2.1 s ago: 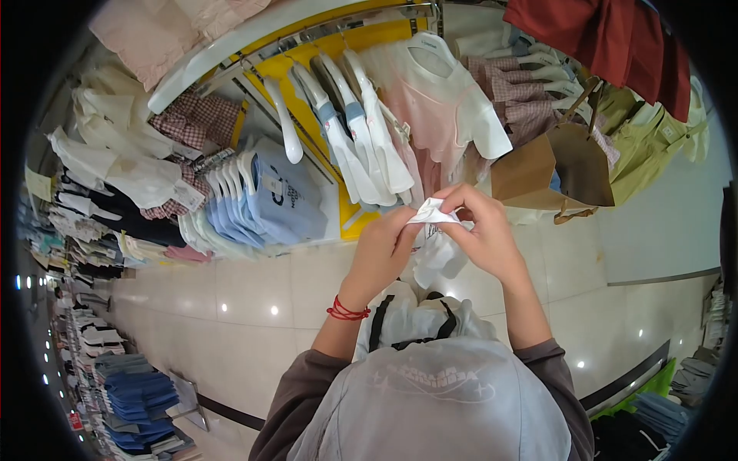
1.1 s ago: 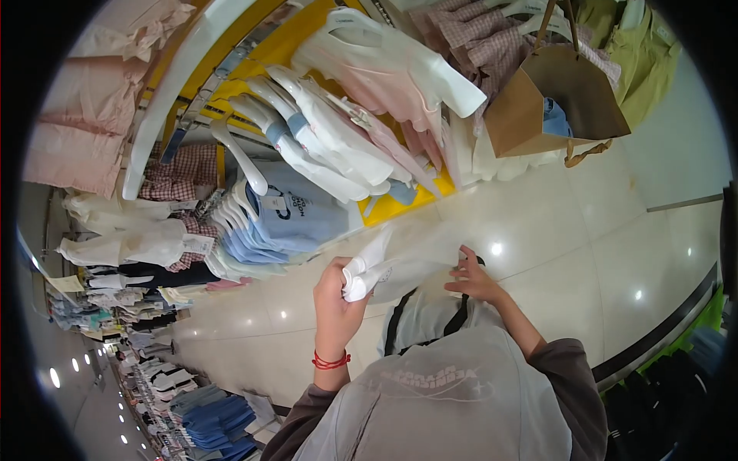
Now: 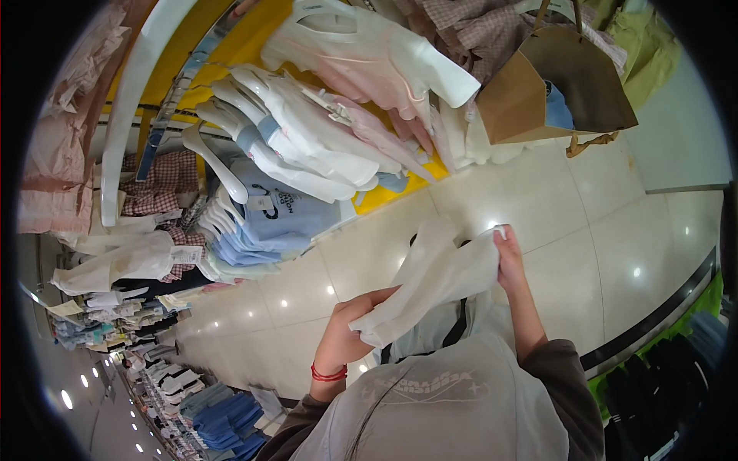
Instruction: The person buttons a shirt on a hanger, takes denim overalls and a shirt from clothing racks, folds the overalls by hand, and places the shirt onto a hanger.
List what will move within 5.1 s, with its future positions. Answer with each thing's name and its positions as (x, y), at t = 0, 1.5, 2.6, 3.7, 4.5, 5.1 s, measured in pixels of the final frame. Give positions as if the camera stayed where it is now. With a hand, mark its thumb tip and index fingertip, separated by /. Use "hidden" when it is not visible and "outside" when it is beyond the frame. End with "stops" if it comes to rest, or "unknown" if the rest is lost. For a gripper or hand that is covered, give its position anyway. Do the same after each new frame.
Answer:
white printed T-shirt: (432, 277) (415, 316) (442, 235) (424, 255) (406, 287) (418, 316)
left hand: (395, 324)/(391, 310) (332, 366)/(359, 342) (414, 283)/(427, 257) (394, 287)/(375, 237) (400, 286)/(411, 266) (383, 295)/(408, 285)
right hand: (496, 233)/(494, 231) (418, 224)/(419, 216) (466, 216)/(443, 205) (488, 270)/(486, 247) (482, 288)/(492, 244) (499, 265)/(497, 254)

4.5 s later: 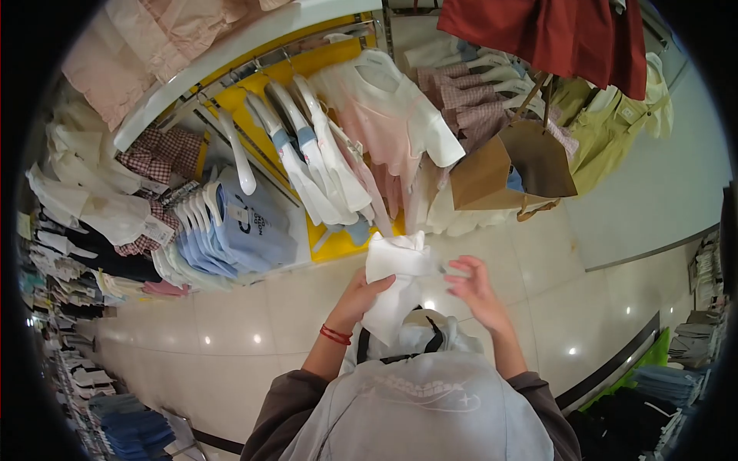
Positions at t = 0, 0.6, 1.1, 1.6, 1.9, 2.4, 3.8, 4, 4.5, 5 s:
white printed T-shirt: (394, 280) (400, 307) (377, 300) (322, 276) (319, 275) (327, 270) (468, 252) (557, 178) (527, 185) hidden
left hand: (393, 276)/(400, 265) (375, 284)/(394, 282) (350, 276)/(368, 270) (310, 267)/(327, 257) (289, 268)/(311, 252) (298, 247)/(331, 247) (406, 231)/(443, 247) (485, 223)/(492, 220) (514, 203)/(501, 191) (502, 190)/(495, 179)
right hand: (455, 286)/(461, 258) (467, 272)/(464, 267) (429, 275)/(432, 278) (372, 259)/(372, 254) (374, 237)/(375, 242) (354, 259)/(351, 248) (490, 247)/(495, 217) (574, 183)/(576, 160) (521, 170)/(507, 161) (485, 173)/(481, 163)

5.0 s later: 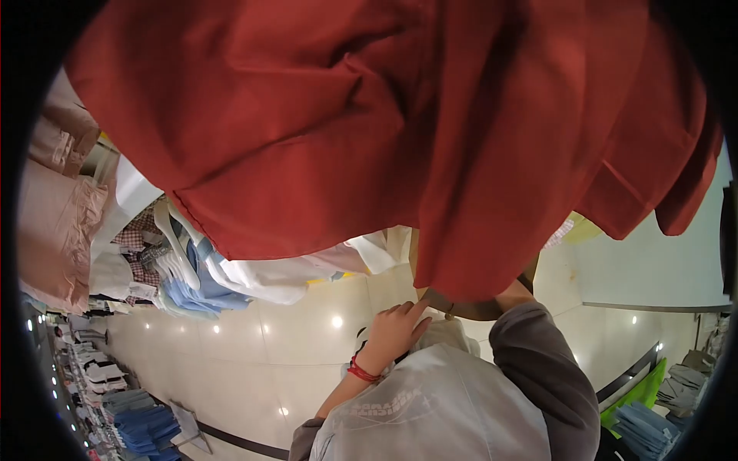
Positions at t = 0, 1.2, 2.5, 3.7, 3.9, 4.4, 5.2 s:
white printed T-shirt: hidden (487, 322) (236, 376) (226, 351) (227, 346) (223, 368) (180, 337)
left hand: (428, 319)/(422, 303) (357, 357)/(347, 313) (245, 423)/(252, 414) (238, 367)/(227, 340) (220, 362)/(225, 345) (238, 378)/(242, 358) (190, 342)/(194, 338)
right hand: (453, 237)/(451, 222) (535, 316)/(519, 281) (245, 369)/(249, 349) (229, 347)/(231, 334) (232, 347)/(233, 338) (210, 370)/(205, 366) (163, 336)/(165, 329)

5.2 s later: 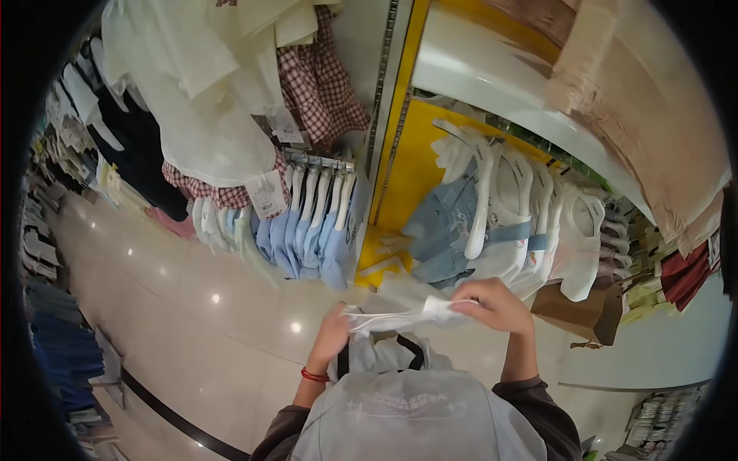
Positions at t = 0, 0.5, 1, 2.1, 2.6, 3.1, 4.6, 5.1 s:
white printed T-shirt: (401, 311) (312, 301) (299, 301) (369, 278) (330, 289) (364, 320) (390, 296) (431, 283)
white plastic hanger: (481, 190) (472, 145) (478, 200) (419, 304) (386, 316) (395, 327) (402, 291) (437, 268)
left hand: (355, 319)/(359, 315) (333, 299)/(325, 303) (286, 280)/(271, 290) (332, 290)/(335, 275) (394, 323)/(404, 305) (381, 323)/(361, 300) (402, 306)/(377, 286) (399, 279)/(383, 265)
right hand: (459, 306)/(457, 295) (479, 159)/(494, 144) (516, 230)/(517, 207) (437, 321)/(427, 296) (397, 338)/(391, 320) (401, 344)/(385, 352) (417, 316)/(426, 283) (459, 277)/(459, 260)

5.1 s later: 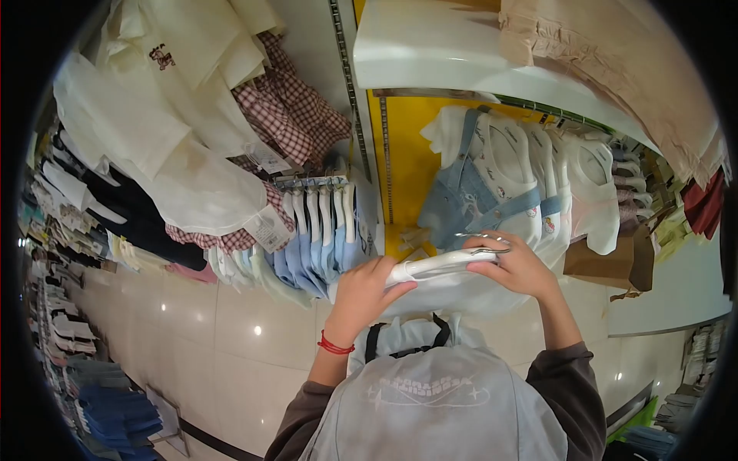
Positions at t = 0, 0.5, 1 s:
white printed T-shirt: (444, 280) (443, 246) (416, 243)
white plastic hanger: (450, 260) (461, 207) (414, 213)
left hand: (412, 283)/(393, 273) (435, 262)/(423, 218) (396, 292)/(398, 263)
right hand: (470, 269)/(468, 250) (485, 233)/(483, 191) (444, 224)/(464, 169)

